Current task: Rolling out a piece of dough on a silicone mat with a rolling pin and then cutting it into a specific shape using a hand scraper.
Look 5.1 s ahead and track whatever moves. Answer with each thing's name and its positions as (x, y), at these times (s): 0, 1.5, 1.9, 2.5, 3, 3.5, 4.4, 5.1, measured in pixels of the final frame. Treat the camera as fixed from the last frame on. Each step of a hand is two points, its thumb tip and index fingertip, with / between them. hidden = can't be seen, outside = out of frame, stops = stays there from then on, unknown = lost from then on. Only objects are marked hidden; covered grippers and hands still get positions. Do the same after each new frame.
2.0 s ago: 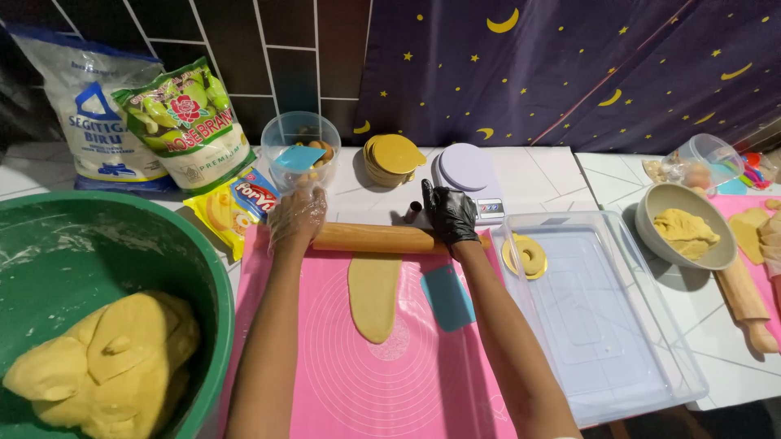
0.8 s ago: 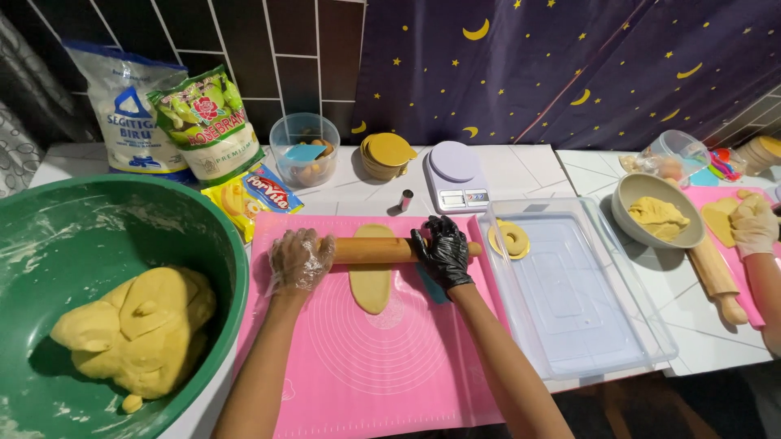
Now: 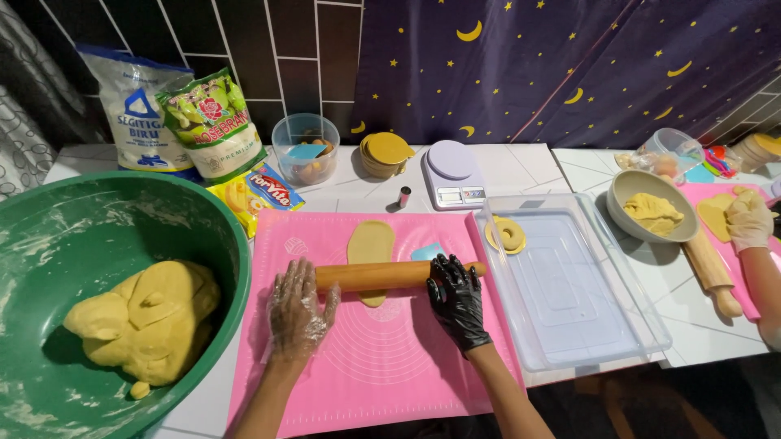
wooden rolling pin: (378, 276) (379, 280) (380, 255) (380, 287) (385, 310) (384, 291) (380, 298) (377, 254)
left hand: (336, 285)/(310, 265) (335, 286)/(310, 259) (342, 239)/(311, 224) (338, 301)/(313, 272) (344, 332)/(325, 292) (343, 315)/(326, 282) (350, 324)/(326, 286) (345, 274)/(332, 241)
right hand: (428, 281)/(433, 259) (423, 281)/(433, 255) (408, 241)/(418, 217) (418, 296)/(425, 267) (426, 325)/(423, 292) (423, 312)/(428, 276) (410, 314)/(413, 278) (403, 265)/(406, 239)

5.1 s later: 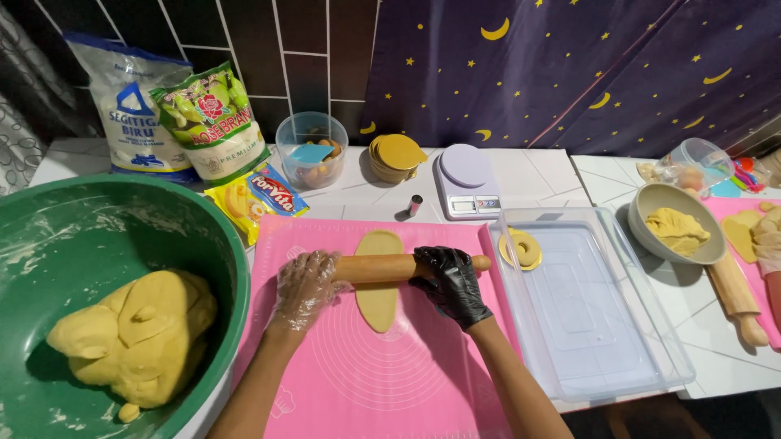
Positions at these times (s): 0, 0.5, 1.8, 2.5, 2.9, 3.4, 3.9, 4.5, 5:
wooden rolling pin: (383, 268) (381, 231) (385, 283) (388, 300) (387, 258) (387, 261) (390, 287) (389, 293) (384, 254)
left hand: (349, 290)/(336, 254) (345, 228)/(337, 213) (345, 303)/(344, 273) (352, 317)/(346, 285) (345, 273)/(341, 242) (350, 275)/(345, 247) (354, 303)/(350, 275) (355, 308)/(346, 275) (348, 263)/(340, 234)
right hand: (410, 280)/(415, 252) (402, 244)/(410, 217) (410, 299)/(415, 269) (416, 313)/(419, 287) (405, 271)/(410, 245) (401, 275)/(409, 244) (403, 300)/(411, 274) (404, 306)/(408, 276) (401, 262)/(406, 233)

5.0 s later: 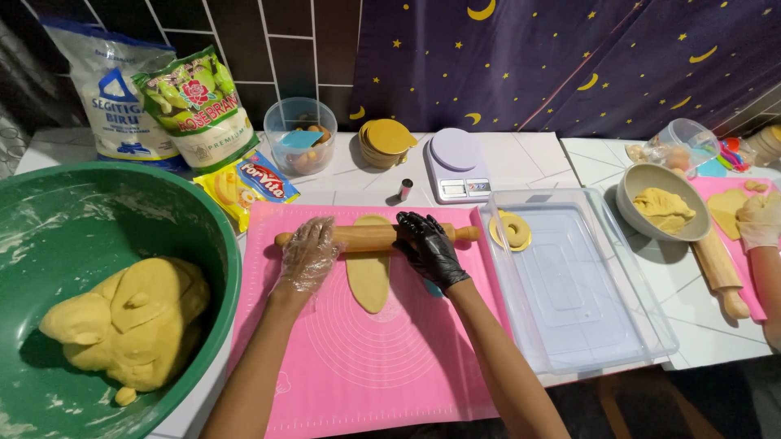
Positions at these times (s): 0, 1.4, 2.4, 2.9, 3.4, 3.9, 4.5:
wooden rolling pin: (376, 238) (379, 281) (377, 252) (378, 260) (379, 283) (381, 306) (379, 265)
left hand: (340, 248)/(331, 219) (335, 298)/(337, 270) (343, 265)/(333, 235) (339, 275)/(337, 247) (336, 300)/(340, 270) (342, 326)/(339, 293) (346, 280)/(338, 249)
right hand: (393, 245)/(397, 217) (404, 291)/(401, 265) (394, 268)/(395, 232) (391, 274)/(395, 244) (393, 291)/(396, 266) (404, 318)/(402, 295) (395, 278)/(400, 249)

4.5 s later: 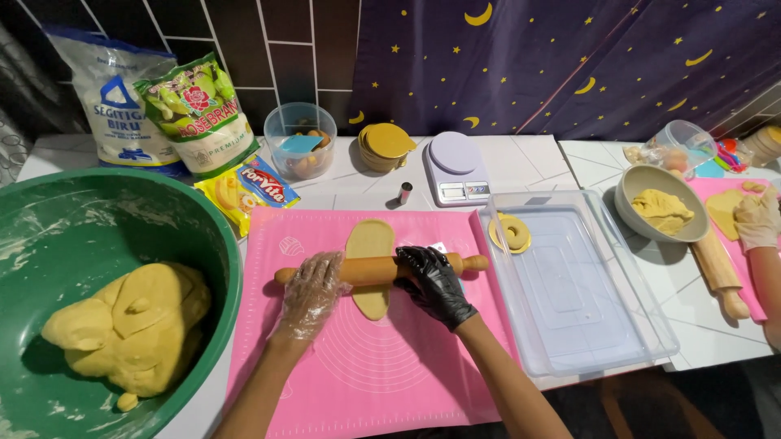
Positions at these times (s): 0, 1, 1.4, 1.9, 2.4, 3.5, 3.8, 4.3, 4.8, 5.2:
wooden rolling pin: (381, 270) (383, 293) (384, 301) (380, 252) (378, 235) (383, 296) (385, 277) (382, 240) (385, 271) (386, 291)
left hand: (347, 284)/(339, 254) (345, 312)/(340, 283) (347, 318)/(338, 287) (346, 266)/(339, 237) (343, 250)/(338, 221) (350, 315)/(345, 284) (356, 292)/(343, 260) (351, 253)/(340, 222) (348, 290)/(343, 257) (353, 310)/(344, 279)
right hand: (396, 282)/(402, 253) (397, 303)/(402, 277) (403, 310)/(405, 283) (395, 264)/(398, 232) (390, 248)/(394, 220) (397, 315)/(401, 285) (392, 292)/(396, 262) (396, 232)/(399, 212) (396, 285)/(399, 257) (398, 307)/(401, 273)

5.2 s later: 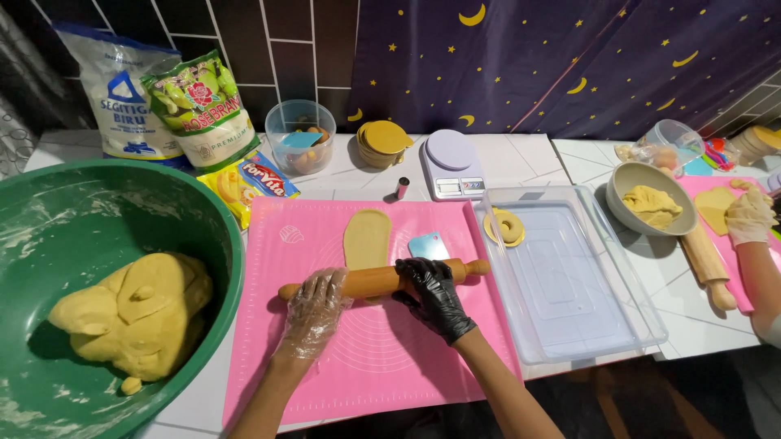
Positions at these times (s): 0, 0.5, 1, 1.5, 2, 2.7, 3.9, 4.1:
wooden rolling pin: (383, 280) (382, 270) (380, 240) (382, 265) (383, 286) (373, 243) (374, 278) (373, 264)
left hand: (351, 300)/(342, 269) (358, 280)/(338, 243) (346, 215)/(329, 191) (345, 262)/(330, 237) (343, 293)/(324, 268) (329, 203)/(314, 196) (334, 276)/(313, 274) (332, 256)/(311, 262)
right hand: (395, 296)/(398, 263) (383, 287)/(397, 237) (379, 219)/(396, 184) (387, 267)/(392, 235) (412, 292)/(409, 263) (407, 208)/(415, 219) (416, 279)/(430, 258) (419, 256)/(430, 244)

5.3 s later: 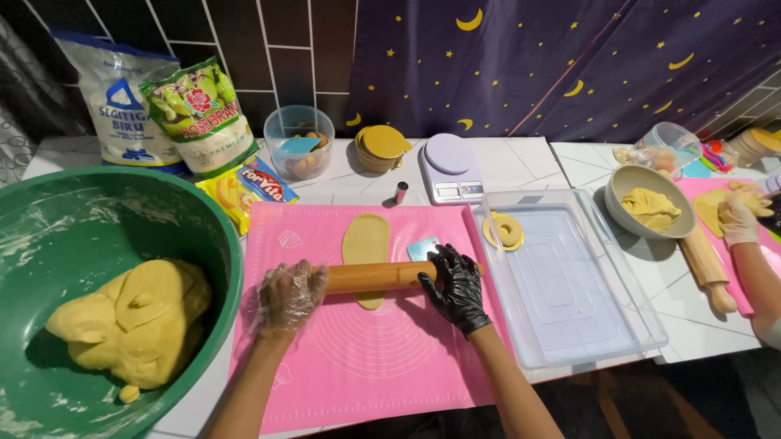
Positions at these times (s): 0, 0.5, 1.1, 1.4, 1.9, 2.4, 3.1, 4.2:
wooden rolling pin: (372, 277) (370, 280) (370, 241) (369, 241) (368, 265) (371, 288) (368, 245) (366, 253)
left hand: (324, 270)/(307, 279) (320, 271)/(304, 286) (303, 222)/(296, 222) (303, 229)/(295, 228) (305, 256)/(297, 267) (310, 288)/(299, 299) (305, 234)/(300, 217) (300, 242)/(295, 250)
right hand: (421, 277)/(430, 255) (426, 269)/(429, 264) (417, 222)/(428, 226) (417, 222)/(426, 228) (408, 272)/(422, 246) (420, 294)/(426, 269) (421, 215)/(432, 233) (419, 243)/(427, 229)

